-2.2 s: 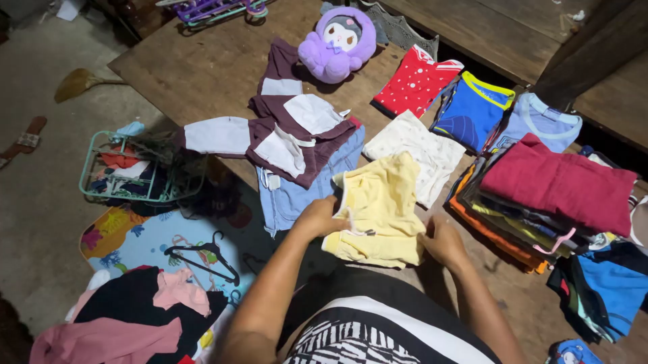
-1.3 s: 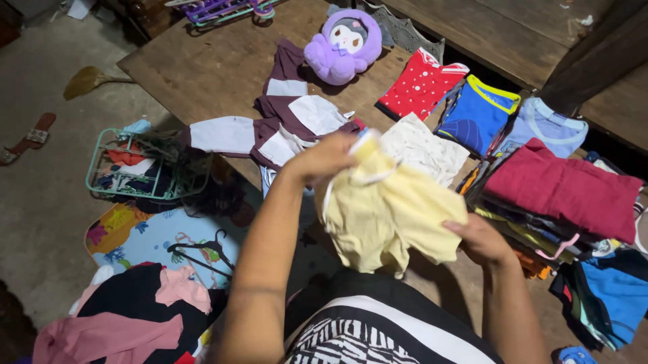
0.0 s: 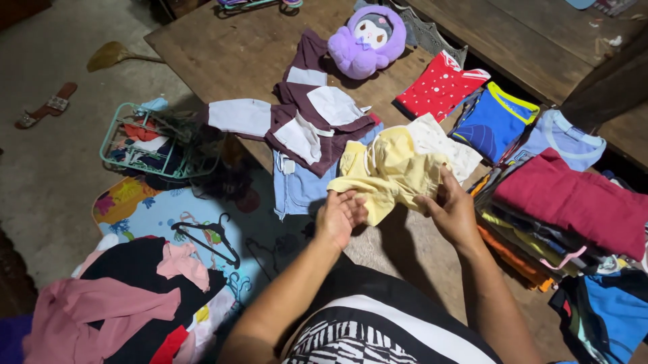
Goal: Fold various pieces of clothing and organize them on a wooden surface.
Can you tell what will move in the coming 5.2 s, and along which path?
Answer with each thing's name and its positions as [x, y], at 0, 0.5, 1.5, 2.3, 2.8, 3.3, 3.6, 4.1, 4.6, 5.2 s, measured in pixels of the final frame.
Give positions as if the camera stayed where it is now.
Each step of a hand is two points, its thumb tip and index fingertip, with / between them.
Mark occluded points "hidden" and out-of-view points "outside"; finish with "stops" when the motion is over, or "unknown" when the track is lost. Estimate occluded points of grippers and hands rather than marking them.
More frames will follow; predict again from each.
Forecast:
pale yellow shorts: [391, 174] [396, 176] [410, 168] [431, 191] [413, 232] [428, 235] [429, 218] [423, 226] [406, 224] [406, 230]
left hand: [334, 188]/[355, 193] [384, 210]/[384, 203] [413, 203]/[430, 181] [418, 238]/[423, 234] [424, 204]/[439, 182] [415, 221]/[427, 214] [415, 230]/[420, 228] [413, 207]/[419, 201] [410, 204]/[404, 192] [424, 210]/[421, 197]
right hand: [419, 199]/[433, 166] [432, 186]/[439, 160] [443, 190]/[442, 173] [461, 197]/[442, 182] [444, 212]/[429, 162] [447, 195]/[454, 194] [455, 189]/[456, 179] [446, 193]/[431, 194] [491, 201]/[485, 191] [427, 222]/[445, 174]

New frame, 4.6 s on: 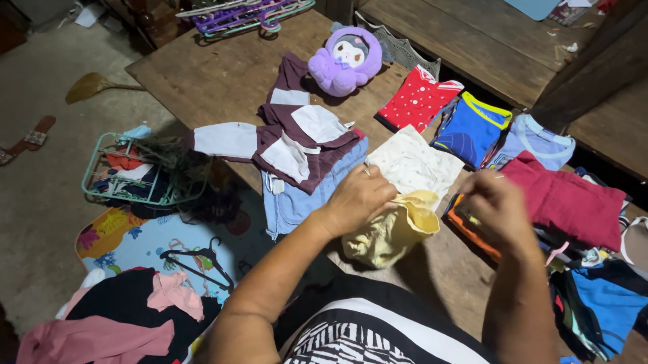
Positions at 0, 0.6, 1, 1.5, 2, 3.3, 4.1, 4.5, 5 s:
pale yellow shorts: [393, 229] [393, 235] [413, 218] [399, 233] [401, 233] [400, 228] [393, 220] [383, 223] [379, 229]
left hand: [395, 209]/[389, 198] [409, 214]/[405, 202] [403, 204]/[397, 185] [405, 206]/[404, 194] [373, 203]/[367, 198] [363, 204]/[358, 191] [341, 209]/[344, 204] [341, 208]/[341, 194] [369, 209]/[381, 197]
right hand: [472, 201]/[465, 192] [412, 225]/[425, 178] [429, 199]/[445, 206] [428, 203]/[428, 205] [454, 201]/[444, 194] [441, 231]/[433, 233] [439, 230]/[436, 233] [423, 229]/[439, 222] [394, 243]/[405, 218]

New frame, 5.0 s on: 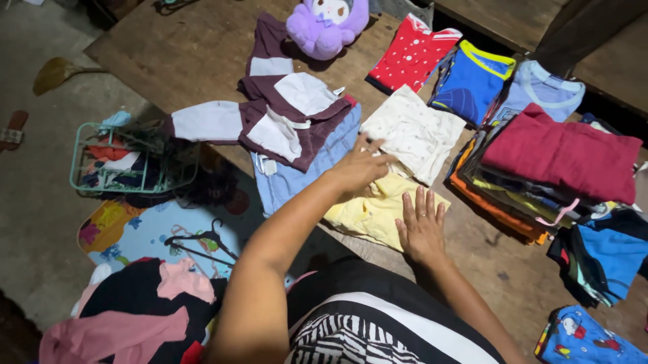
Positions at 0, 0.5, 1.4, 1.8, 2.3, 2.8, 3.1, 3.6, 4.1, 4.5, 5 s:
pale yellow shorts: [381, 208] [386, 208] [385, 203] [389, 208] [372, 219] [374, 216] [366, 193] [363, 197] [367, 197] stops
left hand: [368, 189]/[380, 175] [374, 191]/[379, 161] [390, 235]/[396, 211] [370, 221]/[374, 203] [339, 255]/[348, 238] [354, 247]/[355, 239] [346, 209]/[344, 217] [333, 204]/[332, 210] stops
right hand: [397, 221]/[406, 194] [411, 213]/[425, 191] [428, 205]/[429, 204] [422, 216]/[431, 210] [419, 217]/[401, 201] [413, 231]/[379, 216] [390, 186]/[392, 195] [390, 178]/[397, 185] [401, 196]/[411, 200] [408, 192]/[414, 198] [409, 191]/[418, 198]

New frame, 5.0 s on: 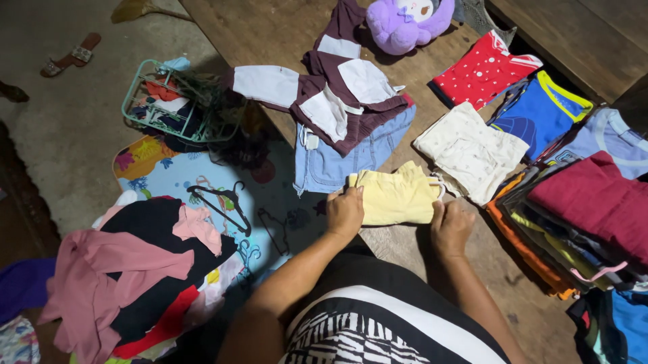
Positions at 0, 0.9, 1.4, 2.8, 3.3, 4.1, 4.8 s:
pale yellow shorts: [397, 196] [390, 194] [388, 198] [612, 188] [637, 206] [643, 211] [629, 216]
left hand: [362, 189]/[356, 199] [383, 209]/[392, 186] [365, 212]/[362, 191] [624, 216]/[640, 206] [613, 240]/[630, 198] [618, 233]/outside [629, 228]/outside
right hand: [437, 203]/[443, 211] [384, 211]/[385, 183] [417, 195]/[442, 192] outside outside outside outside

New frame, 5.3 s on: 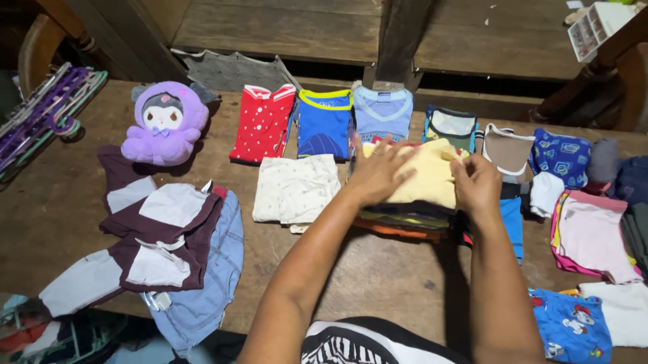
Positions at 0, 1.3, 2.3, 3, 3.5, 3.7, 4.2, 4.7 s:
pale yellow shorts: [417, 174] [417, 159] stops
blue denim shorts with pink waistband: [202, 289] [202, 289] [230, 276] [234, 267] [275, 255] [291, 252] [302, 253] [276, 264]
maroon and white pants: [150, 235] [150, 235] [104, 256] stops
left hand: [417, 179]/[423, 150] [257, 246]/[251, 224] [208, 303]/[196, 292] [240, 260]/[218, 252] [260, 251]/[264, 252] [226, 262]/[233, 251] [353, 281]/[351, 274] [227, 233]/[225, 232]
right hand: [451, 164]/[458, 171] [266, 247]/[255, 225] [141, 261]/[141, 248] [268, 276]/[243, 272] [299, 239]/[308, 248] [319, 209]/[311, 218] [298, 244]/[289, 243] [295, 243]/[295, 249]

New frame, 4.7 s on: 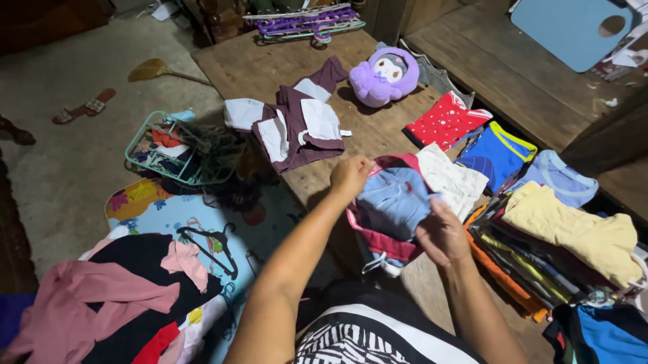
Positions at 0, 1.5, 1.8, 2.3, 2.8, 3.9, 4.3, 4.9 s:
blue denim shorts with pink waistband: [393, 210] [386, 196] [424, 225] [400, 195] [405, 190] [390, 208] [422, 200] [415, 209]
left hand: [373, 164]/[370, 163] [364, 200]/[378, 181] [400, 244]/[414, 235] [374, 208]/[381, 182] [386, 174]/[392, 164] [376, 151]/[383, 142] [371, 187]/[392, 179] [379, 220]/[389, 217]
right hand: [437, 200]/[433, 204] [427, 206]/[423, 202] [409, 211]/[403, 206] [439, 189]/[446, 182] [441, 177]/[463, 174] [413, 214]/[417, 201] [475, 172]/[477, 161] [463, 174]/[462, 161]

